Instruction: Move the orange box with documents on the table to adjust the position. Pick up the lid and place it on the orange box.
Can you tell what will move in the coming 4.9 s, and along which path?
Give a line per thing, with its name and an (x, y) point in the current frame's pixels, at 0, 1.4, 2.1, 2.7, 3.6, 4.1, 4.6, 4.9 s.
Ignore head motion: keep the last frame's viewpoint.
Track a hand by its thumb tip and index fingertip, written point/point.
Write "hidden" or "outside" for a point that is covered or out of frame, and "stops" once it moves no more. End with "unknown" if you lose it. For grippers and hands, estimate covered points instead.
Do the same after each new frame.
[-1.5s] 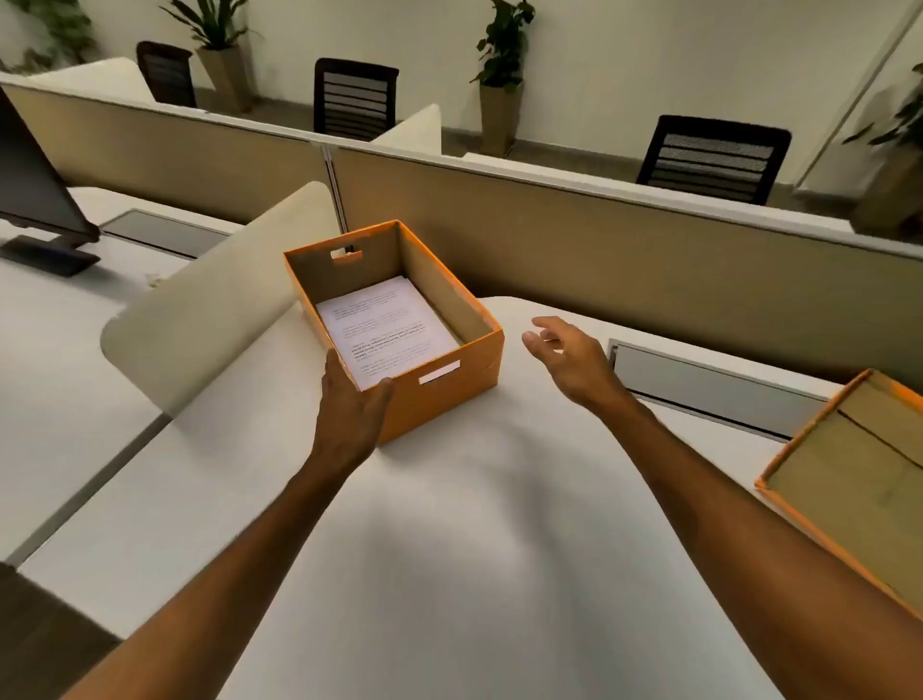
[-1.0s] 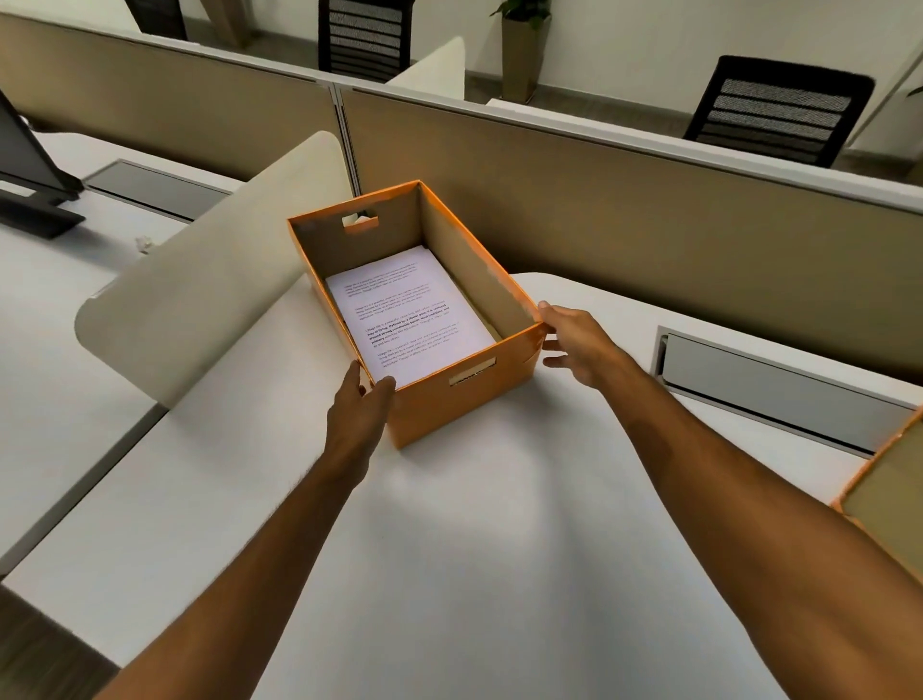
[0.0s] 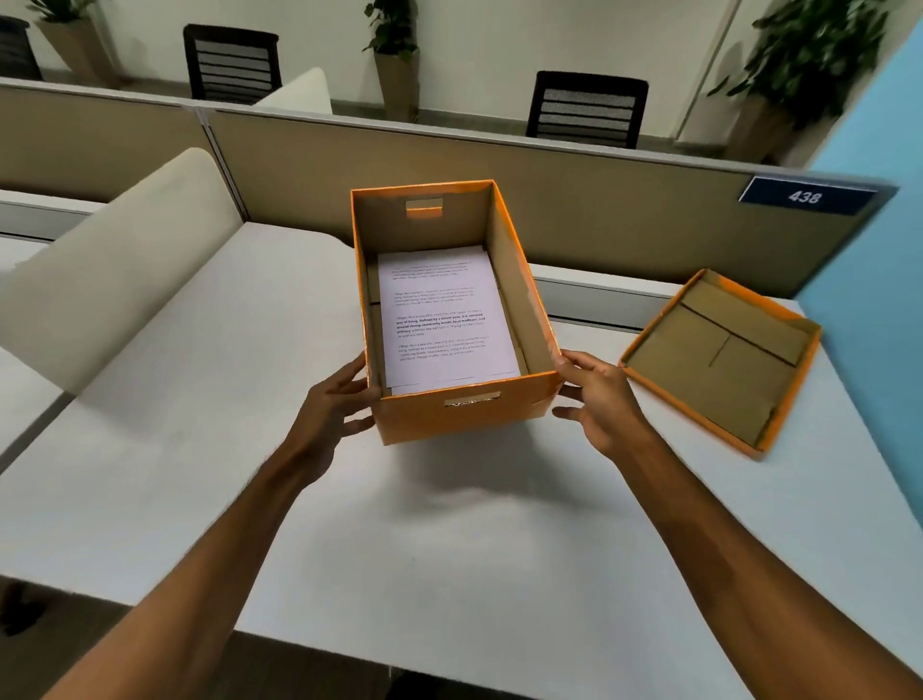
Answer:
orange box with documents: (450, 312) (508, 457) (494, 462) stops
orange box lid: (721, 358) (721, 358) (721, 358) (721, 358) (705, 361) (708, 332) (656, 289) (583, 302)
left hand: (380, 395)/(381, 354) (397, 564)/(408, 507) (502, 543)/(471, 471) (703, 406)/(687, 377) (673, 360)/(645, 352) (667, 327)/(651, 330) (583, 334)/(587, 328) (500, 379)/(512, 357)
right hand: (562, 361)/(555, 358) (626, 606)/(620, 565) (688, 578)/(678, 557) (783, 459)/(772, 457) (778, 440)/(776, 433) (811, 425)/(807, 408) (794, 392)/(780, 373) (735, 411)/(718, 391)

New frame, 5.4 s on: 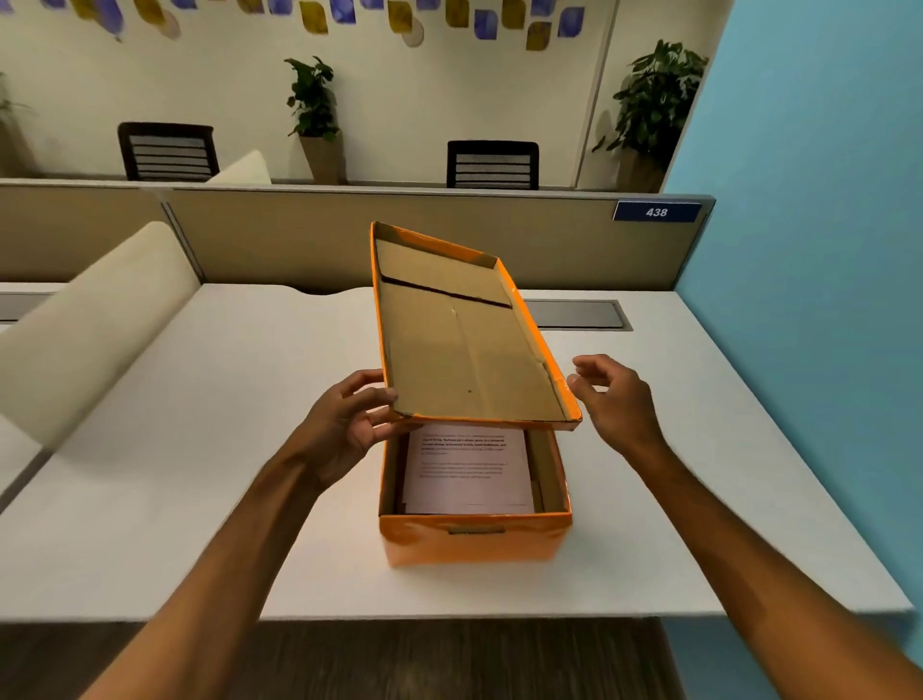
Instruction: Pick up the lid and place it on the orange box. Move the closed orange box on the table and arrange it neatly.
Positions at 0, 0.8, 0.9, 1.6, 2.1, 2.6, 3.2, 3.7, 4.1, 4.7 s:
orange box lid: (461, 332) (437, 327) (418, 303) (461, 309) (438, 300) (473, 366) (471, 409) (471, 415) stops
left hand: (397, 394)/(401, 376) (446, 364)/(430, 354) (442, 352)/(437, 347) (443, 443)/(438, 428) (391, 423)/(373, 397) (400, 449)/(387, 431) (398, 474)/(388, 464) (396, 478)/(389, 463) (397, 482)/(387, 456) (401, 382)/(389, 381)
right hand: (565, 377)/(569, 360) (473, 395)/(480, 366) (483, 380)/(495, 353) (548, 358)/(569, 337) (572, 361)/(573, 352) (555, 414)/(569, 408) (550, 443)/(557, 441) (551, 453)/(558, 446) (550, 454)/(559, 447) (533, 379)/(540, 375)

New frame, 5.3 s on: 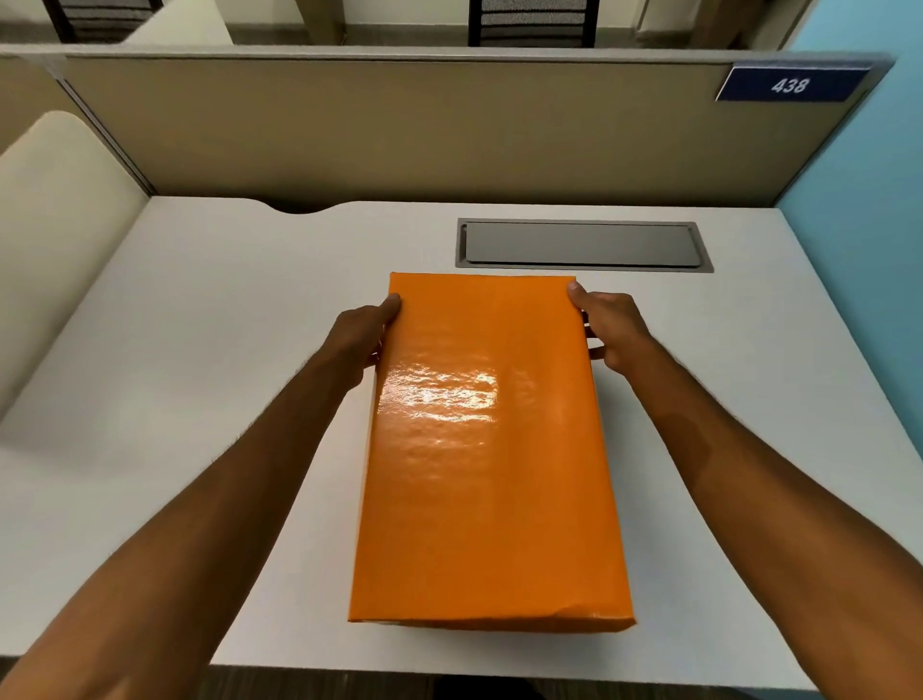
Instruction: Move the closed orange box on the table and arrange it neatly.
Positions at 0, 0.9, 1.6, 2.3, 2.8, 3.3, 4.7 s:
orange box with documents: (485, 644) (485, 644) (482, 648) (455, 569) (350, 489) (179, 395) (95, 324)
orange box lid: (487, 433) (488, 434) (484, 463) (450, 392) (328, 326) (161, 255) (83, 208)
left hand: (396, 291)/(393, 313) (399, 346)/(379, 332) (397, 481)/(367, 419) (371, 417)/(337, 361) (256, 371)/(225, 319) (93, 290)/(79, 249) (67, 227)/(49, 196)
right hand: (574, 280)/(567, 301) (567, 327)/(577, 323) (584, 468)/(601, 418) (553, 393)/(564, 355) (428, 324)/(440, 292) (255, 266)/(281, 239) (204, 228)/(240, 211)

